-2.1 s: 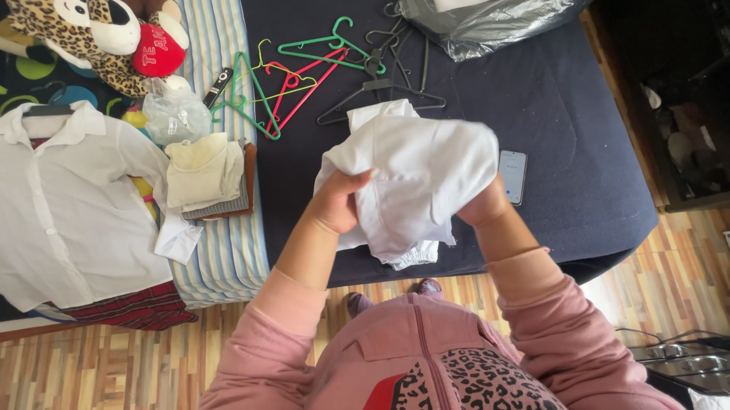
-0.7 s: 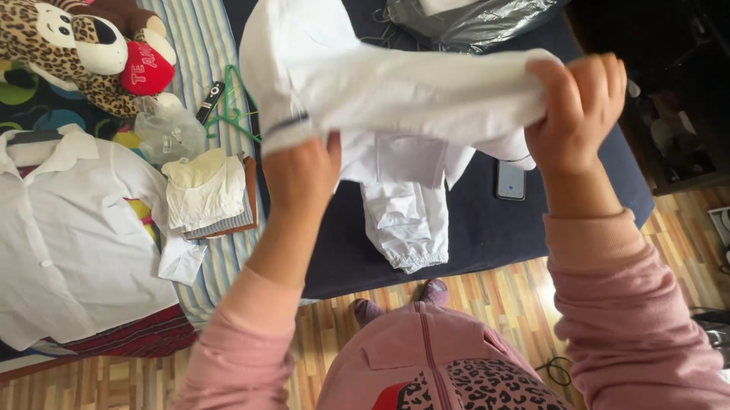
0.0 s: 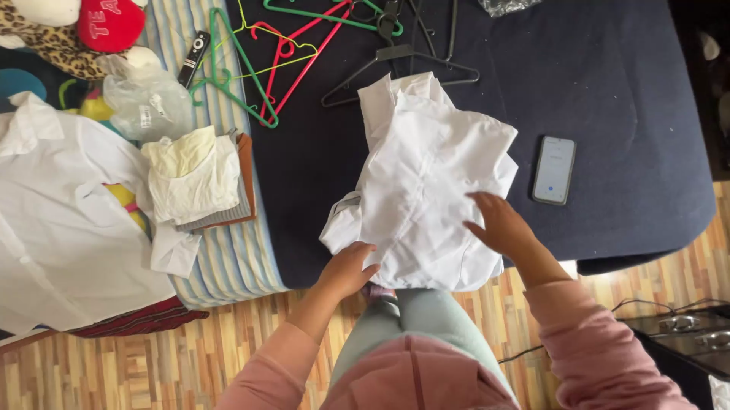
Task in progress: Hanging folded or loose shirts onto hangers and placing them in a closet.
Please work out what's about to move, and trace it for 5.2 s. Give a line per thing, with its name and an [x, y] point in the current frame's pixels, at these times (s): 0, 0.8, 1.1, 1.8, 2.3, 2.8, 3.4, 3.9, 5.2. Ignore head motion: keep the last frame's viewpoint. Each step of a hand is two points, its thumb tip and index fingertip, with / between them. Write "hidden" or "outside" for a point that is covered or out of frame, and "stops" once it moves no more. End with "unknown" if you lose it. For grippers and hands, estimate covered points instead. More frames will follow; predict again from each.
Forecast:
white V-neck scrub top with navy trim: [428, 194] [458, 157] [430, 126] [432, 100] [420, 80] [416, 89] [436, 42] [435, 114] [349, 230]
black plastic hanger: [396, 57] [396, 57] [396, 57] [396, 57] [396, 57] [401, 39] [349, 95] [451, 127] [453, 251]
left hand: [378, 266]/[374, 248] [427, 146]/[425, 140] [414, 70]/[423, 48] [400, 90]/[410, 87] [397, 85]/[400, 82] [371, 50]/[366, 52] [396, 87]/[397, 85] [389, 123]/[386, 117] [266, 159]/[272, 139]
right hand: [463, 225]/[467, 195] [507, 104]/[495, 98] [439, 156]/[426, 128] [468, 151]/[448, 146] [437, 55]/[427, 43] [441, 67]/[433, 69] [453, 27]/[446, 11] [454, 61]/[453, 44] [425, 262]/[439, 261]

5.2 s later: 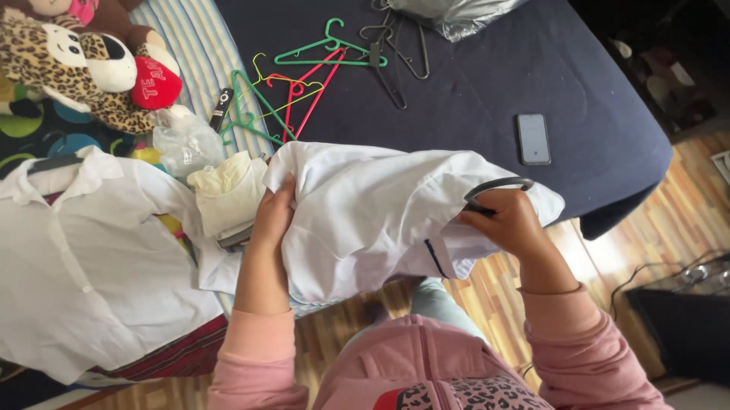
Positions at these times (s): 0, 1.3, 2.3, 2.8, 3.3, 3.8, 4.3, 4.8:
white V-neck scrub top with navy trim: [382, 216] [426, 270] [454, 257] [471, 239] [470, 247] [501, 249] [475, 273] [453, 273]
black plastic hanger: [479, 205] [459, 214] [438, 197] [401, 181] [407, 206] [402, 199] [426, 218] [419, 213]
left hand: [291, 176]/[287, 164] [441, 226]/[429, 218] [433, 216]/[411, 232] [390, 203]/[376, 217] [399, 219]/[379, 230] [398, 215]/[378, 222] [429, 232]/[420, 222] [414, 222]/[408, 212]
right hand: [460, 218]/[471, 215] [457, 231]/[470, 228] [566, 204]/[543, 195] [602, 261]/[588, 260] [561, 229]/[552, 215] [651, 242]/[652, 228] [554, 227]/[551, 216] [574, 245]/[585, 246]

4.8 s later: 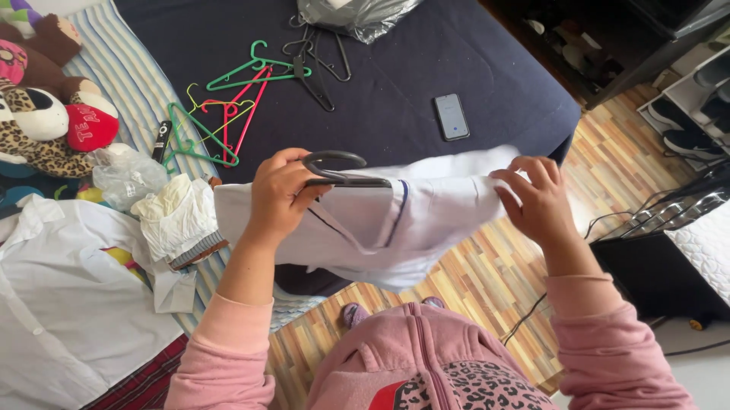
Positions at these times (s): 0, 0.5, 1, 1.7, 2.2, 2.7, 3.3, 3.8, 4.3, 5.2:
white V-neck scrub top with navy trim: [388, 230] [383, 227] [379, 227] [403, 214] [402, 203] [402, 202] [439, 218] [420, 222] [399, 230] [440, 212]
black plastic hanger: [348, 181] [372, 180] [357, 171] [438, 129] [454, 116] [449, 112] [473, 112] [389, 179] [344, 174] [459, 141]
left hand: [334, 184]/[327, 177] [357, 179]/[348, 177] [342, 173]/[338, 168] [244, 187]/[218, 176] [291, 205]/[290, 198] [332, 216]/[333, 212] [316, 255]/[313, 260] [385, 187]/[368, 163] [340, 178]/[331, 171] [318, 176]/[297, 150]
right hand: [497, 187]/[507, 185] [462, 177]/[456, 191] [458, 217]/[477, 215] [486, 157]/[492, 155] [502, 147]/[505, 153] [508, 146]/[500, 151] [534, 135]/[539, 137] [434, 194]/[445, 194] [502, 200]/[496, 186] [509, 166]/[523, 162]

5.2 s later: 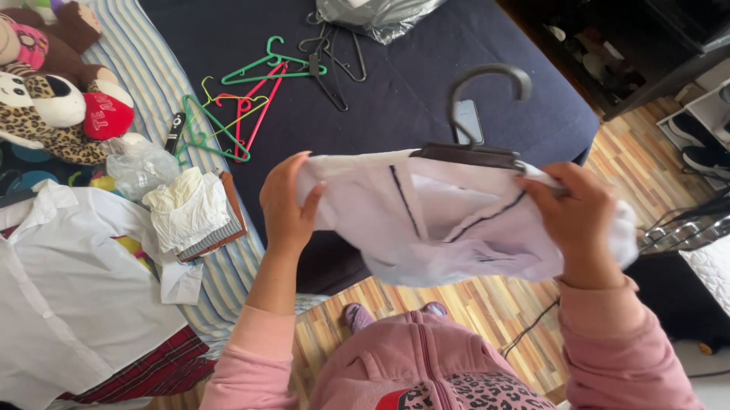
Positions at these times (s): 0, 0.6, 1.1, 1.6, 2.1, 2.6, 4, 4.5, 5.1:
white V-neck scrub top with navy trim: [445, 225] [438, 228] [416, 233] [406, 253] [432, 243] [423, 223] [364, 234] [308, 125] [341, 169]
black plastic hanger: [468, 155] [447, 159] [431, 171] [418, 201] [445, 198] [387, 170] [354, 189] [299, 84] [299, 84]
left hand: [326, 184]/[306, 157] [317, 226]/[293, 199] [244, 222]/[239, 227] [302, 254]/[290, 250] [301, 214]/[297, 205] [352, 194]/[349, 191] [321, 196]/[313, 192] [240, 89]/[213, 68] [328, 239]/[309, 242]
right hand: [516, 182]/[531, 179] [485, 170]/[500, 161] [465, 183]/[473, 174] [454, 208]/[464, 200] [488, 210]/[499, 202] [496, 183]/[515, 154] [412, 189]/[411, 141] [336, 46]/[336, 15] [422, 212]/[442, 202]

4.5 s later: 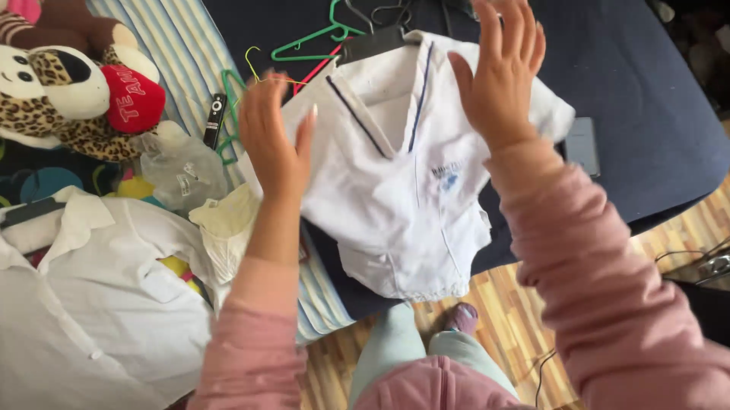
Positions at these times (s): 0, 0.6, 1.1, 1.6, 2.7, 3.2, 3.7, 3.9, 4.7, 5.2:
white V-neck scrub top with navy trim: [399, 171] [396, 165] [387, 156] [379, 161] [423, 142] stops
white collared shirt on a hanger with plaid skirt: [91, 313] [91, 313] [91, 313] [91, 313] [91, 313] [103, 308] [89, 343] [164, 352] outside outside
left hand: [315, 108]/[284, 79] [373, 251]/[349, 245] [385, 277]/[384, 283] [351, 246]/[339, 250] [63, 347]/[62, 342] [63, 299]/[51, 295] outside [86, 313]/[60, 289] [669, 408]/[662, 363] outside
right hand: [457, 57]/[474, 17] [480, 233]/[505, 223] [468, 245]/[484, 225] [467, 208]/[467, 201] [158, 233]/[152, 215] [91, 214]/[112, 187] [128, 296]/[146, 273] [233, 339]/[251, 314] outside outside

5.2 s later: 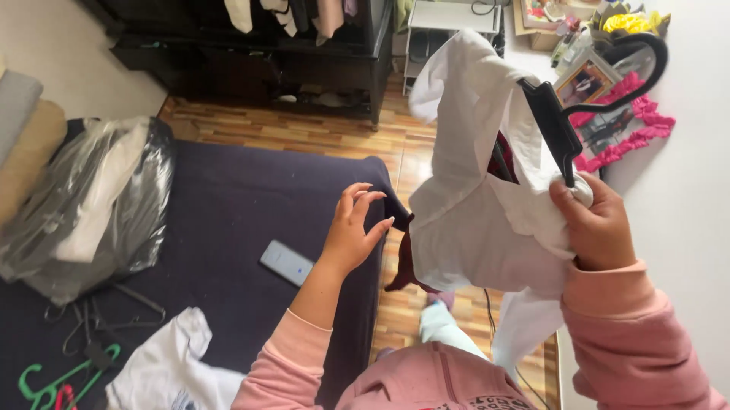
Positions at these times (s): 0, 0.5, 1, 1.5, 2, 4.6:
white collared shirt on a hanger with plaid skirt: [485, 194] [443, 81] [340, 10] [270, 16] outside outside
left hand: [390, 221]/[380, 194] [402, 76]/[390, 57] outside outside/[245, 2] outside outside
right hand: [552, 187]/[549, 187] [470, 52]/[468, 45] [352, 13]/outside outside outside unknown

